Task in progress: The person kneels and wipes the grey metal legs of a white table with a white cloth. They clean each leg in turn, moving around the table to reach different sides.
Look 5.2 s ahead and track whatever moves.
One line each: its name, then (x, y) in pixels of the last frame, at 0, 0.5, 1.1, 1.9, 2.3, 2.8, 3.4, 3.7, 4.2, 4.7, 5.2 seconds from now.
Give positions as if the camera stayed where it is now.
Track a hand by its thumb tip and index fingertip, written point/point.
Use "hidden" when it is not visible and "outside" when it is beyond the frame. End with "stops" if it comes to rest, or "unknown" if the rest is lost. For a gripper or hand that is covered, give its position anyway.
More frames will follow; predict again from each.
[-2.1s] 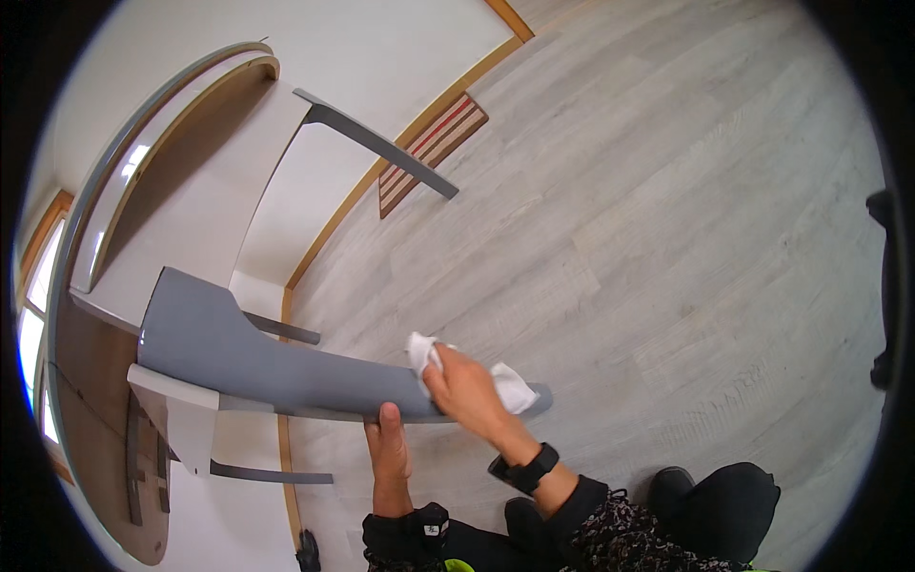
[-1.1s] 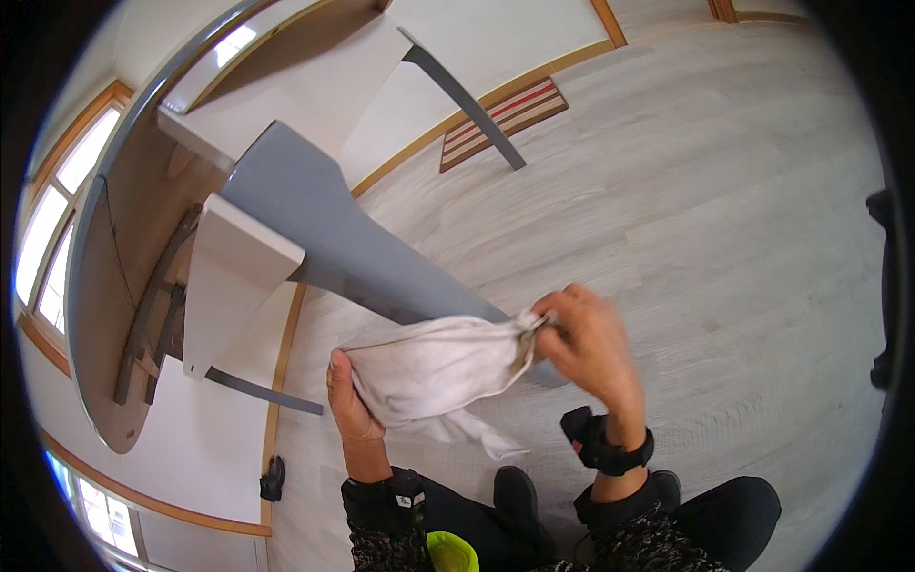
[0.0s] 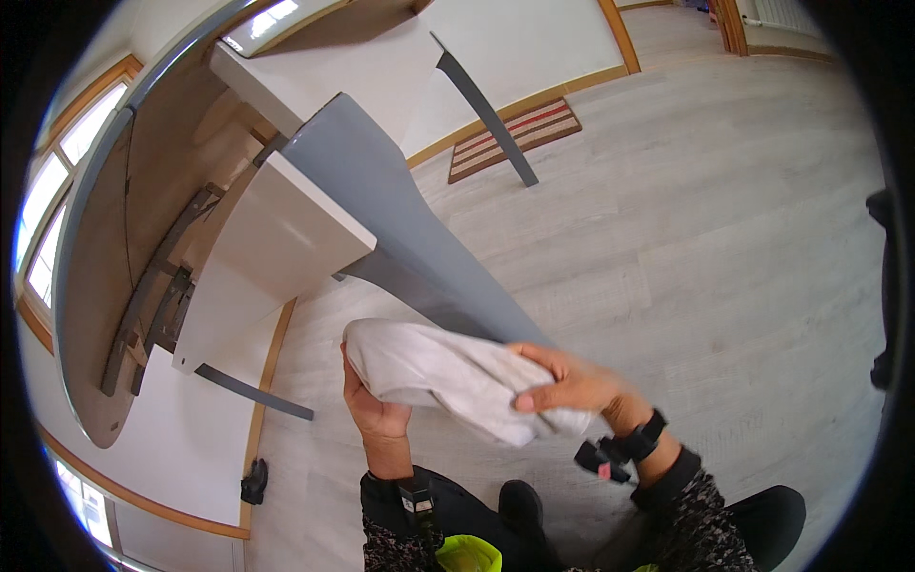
white cloth: (450, 376) (447, 299) (424, 293) (487, 346) (523, 346) (389, 285) (447, 332) (512, 347) (423, 303) (421, 309) (484, 366)
left hand: (328, 353)/(355, 324) (398, 325)/(376, 295) (376, 348)/(363, 320) (447, 372)/(439, 351) (455, 382)/(464, 377) (312, 361)/(311, 320) (408, 355)/(403, 338) (472, 367)/(455, 361) (358, 342)/(351, 317) (404, 335)/(368, 313) (465, 391)/(450, 376)
right hand: (501, 404)/(483, 358) (512, 277)/(480, 269) (486, 248)/(464, 261) (543, 330)/(506, 326) (561, 323)/(531, 321) (467, 277)/(432, 265) (513, 326)/(462, 304) (557, 341)/(511, 333) (495, 278)/(462, 265) (480, 289)/(464, 281) (517, 341)/(507, 327)

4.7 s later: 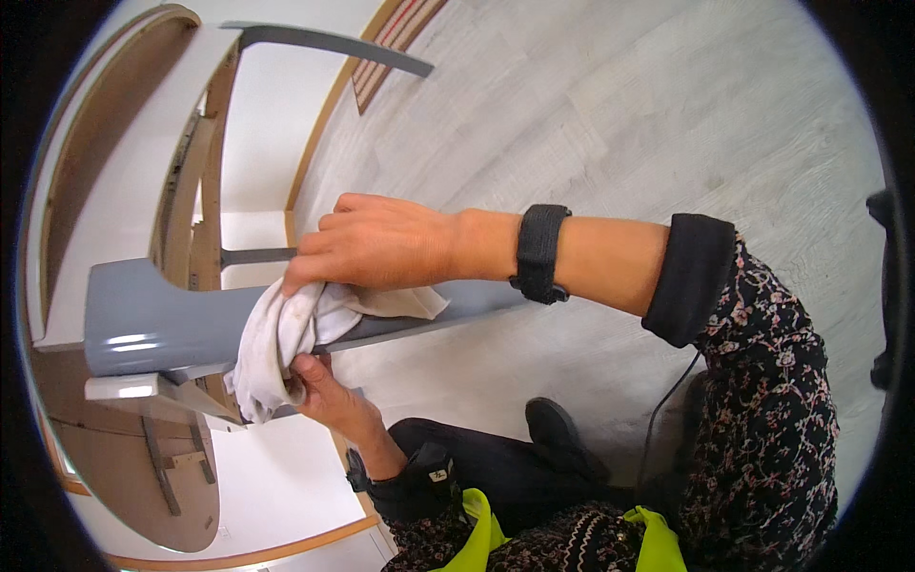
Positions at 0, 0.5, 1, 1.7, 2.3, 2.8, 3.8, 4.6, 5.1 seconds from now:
white cloth: (293, 329) (426, 315) (572, 307) (491, 295) (286, 305) (379, 328) (511, 308) (276, 321) (307, 299)
left hand: (298, 360)/(274, 346) (424, 348)/(408, 334) (556, 341)/(553, 336) (488, 322)/(485, 311) (270, 366)/(257, 347) (380, 354)/(353, 350) (502, 347)/(493, 334) (301, 449)/(277, 398) (368, 378)/(368, 347)
right hand: (327, 277)/(299, 287) (439, 278)/(420, 267) (599, 276)/(600, 271) (487, 247)/(472, 241) (297, 247)/(283, 230) (395, 297)/(373, 285) (506, 259)/(496, 247) (266, 389)/(206, 306) (362, 345)/(289, 272)

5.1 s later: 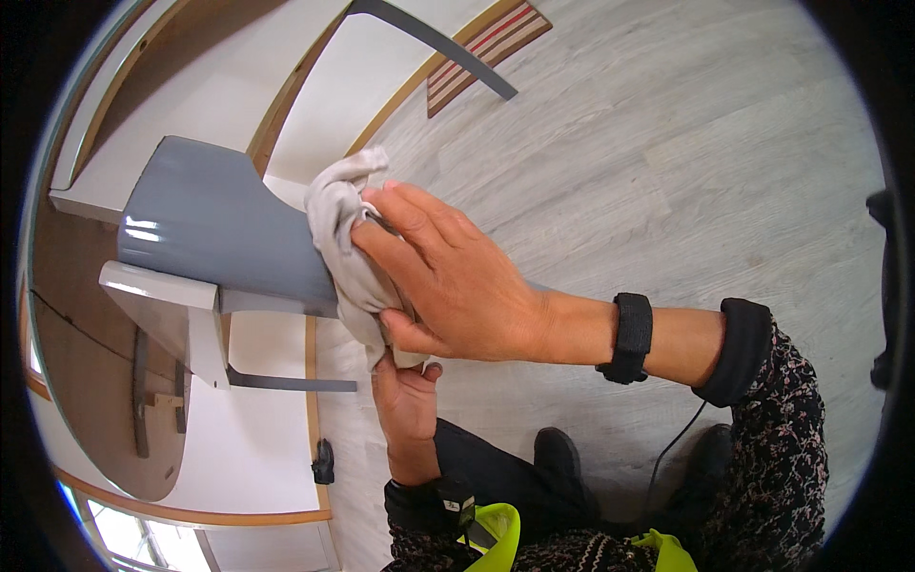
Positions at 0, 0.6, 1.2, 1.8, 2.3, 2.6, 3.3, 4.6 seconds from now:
white cloth: (347, 257) (458, 299) (574, 304) (367, 254) (492, 261) (530, 265) (573, 316) (453, 306)
left hand: (376, 352)/(384, 325) (426, 354)/(421, 321) (476, 352)/(461, 318) (452, 374)/(452, 356) (420, 355)/(431, 340) (396, 337)/(410, 323) (408, 353)/(420, 337) (437, 361)/(449, 347)
right hand: (390, 309)/(354, 218) (489, 308)/(455, 276) (574, 278)/(580, 261) (404, 269)/(368, 204) (511, 318)/(482, 297) (543, 303)/(532, 262) (567, 315)/(580, 288) (468, 325)/(457, 307)

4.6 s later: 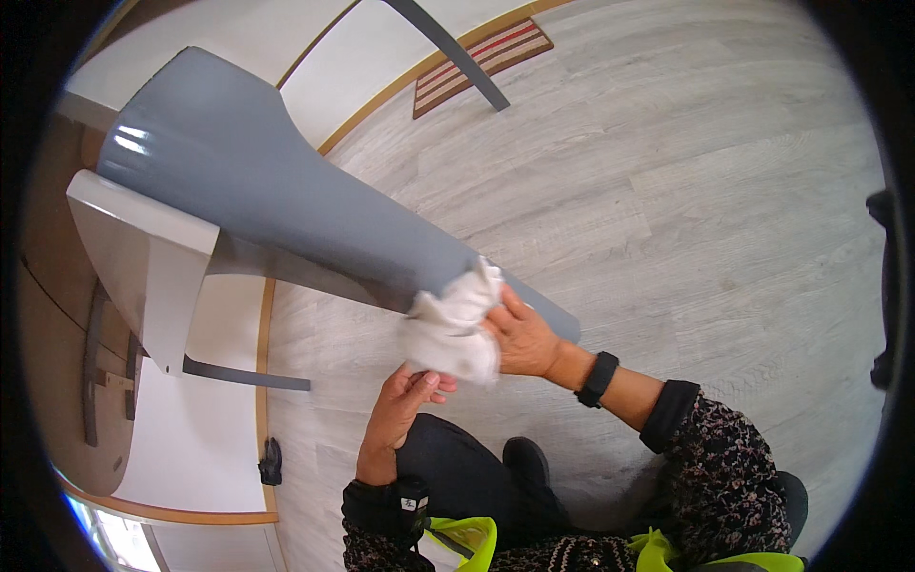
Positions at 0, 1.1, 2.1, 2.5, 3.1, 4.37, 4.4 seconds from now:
white cloth: (455, 326) (394, 257) (287, 165) (268, 220) (352, 293) (488, 275) (467, 262)
left hand: (431, 374)/(441, 361) (427, 369)/(436, 357) (436, 366)/(446, 349) (442, 364)/(453, 356) (433, 377)/(435, 353) (417, 340)/(396, 297) (422, 337)/(400, 293)
right hand: (466, 344)/(460, 327) (392, 283)/(396, 204) (298, 211)/(268, 116) (327, 298)/(260, 262) (390, 349)/(365, 337) (509, 293)/(501, 282) (496, 283)/(484, 270)

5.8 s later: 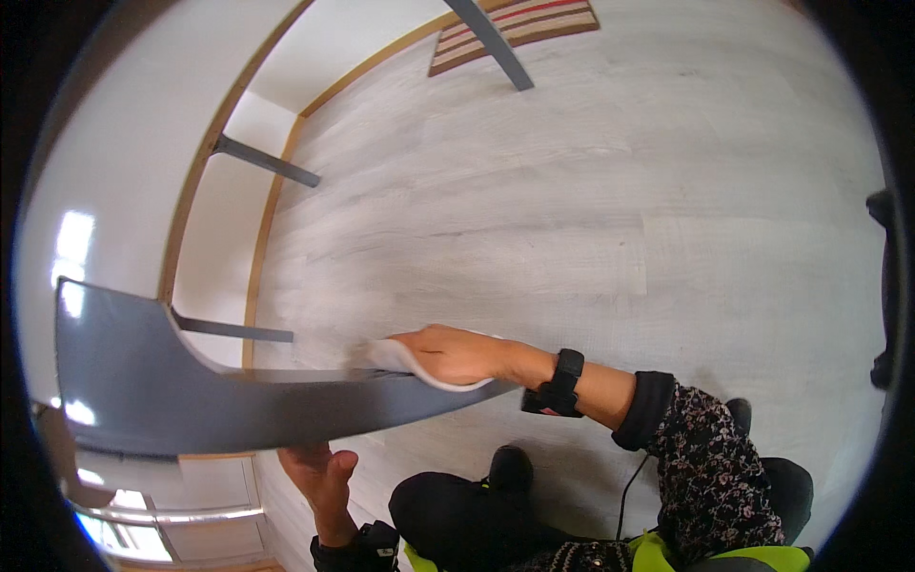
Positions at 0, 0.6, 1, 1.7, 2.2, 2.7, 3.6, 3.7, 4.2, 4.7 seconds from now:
white cloth: (400, 359) (478, 335) (456, 298) (416, 192) (157, 263) (170, 222) outside (365, 15) (481, 128) (334, 50)
left hand: (347, 462)/(284, 402) (336, 424)/(297, 413) (327, 422)/(301, 411) (395, 389)/(406, 381) (171, 418)/(183, 379) (182, 430)/(194, 385) (278, 399)/(305, 363) (292, 378)/(321, 343) (462, 257)/(484, 231) (466, 200)/(486, 169)
right hand: (397, 355)/(382, 354) (474, 298)/(466, 317) (457, 268)/(444, 279) (430, 210)/(417, 178) (159, 361)/(131, 334) (160, 194)/(143, 174) (341, 10)/outside (370, 41)/(361, 14) (483, 126)/(478, 120) (357, 69)/(334, 61)

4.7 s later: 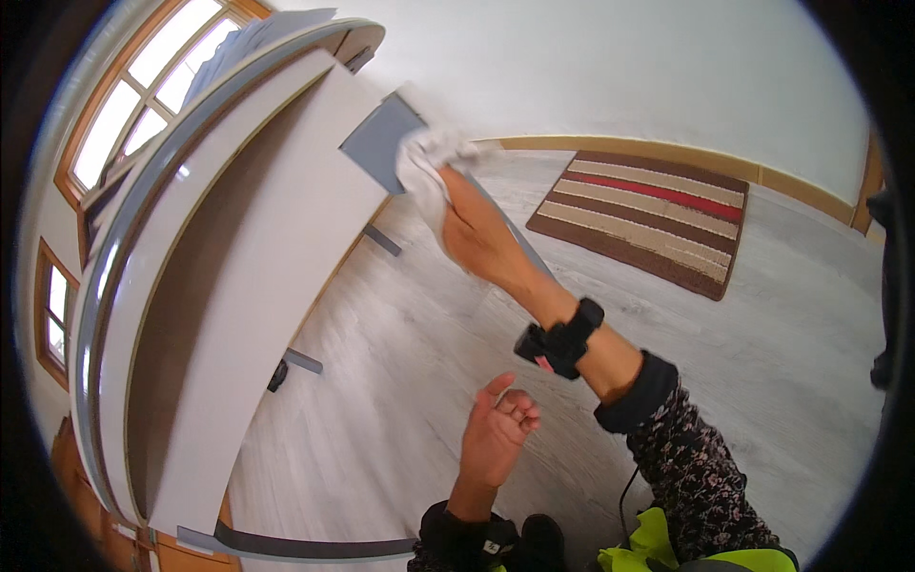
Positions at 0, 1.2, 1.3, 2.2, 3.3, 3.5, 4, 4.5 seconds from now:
white cloth: (429, 169) (530, 308) (562, 323) (525, 247) (562, 290) (537, 218) (546, 254) (540, 272)
left hand: (475, 394)/(508, 376) (448, 345)/(478, 332) (454, 348)/(483, 336) (482, 353)/(509, 341) (486, 355)/(508, 344) (487, 355)/(508, 343) (499, 360)/(522, 345) (490, 350)/(512, 336)
right hand: (442, 209)/(424, 182) (537, 301)/(532, 291) (562, 284)/(558, 280) (530, 252)/(545, 206) (561, 257)/(562, 237) (529, 218)/(539, 179) (531, 273)/(550, 229) (531, 272)/(538, 248)

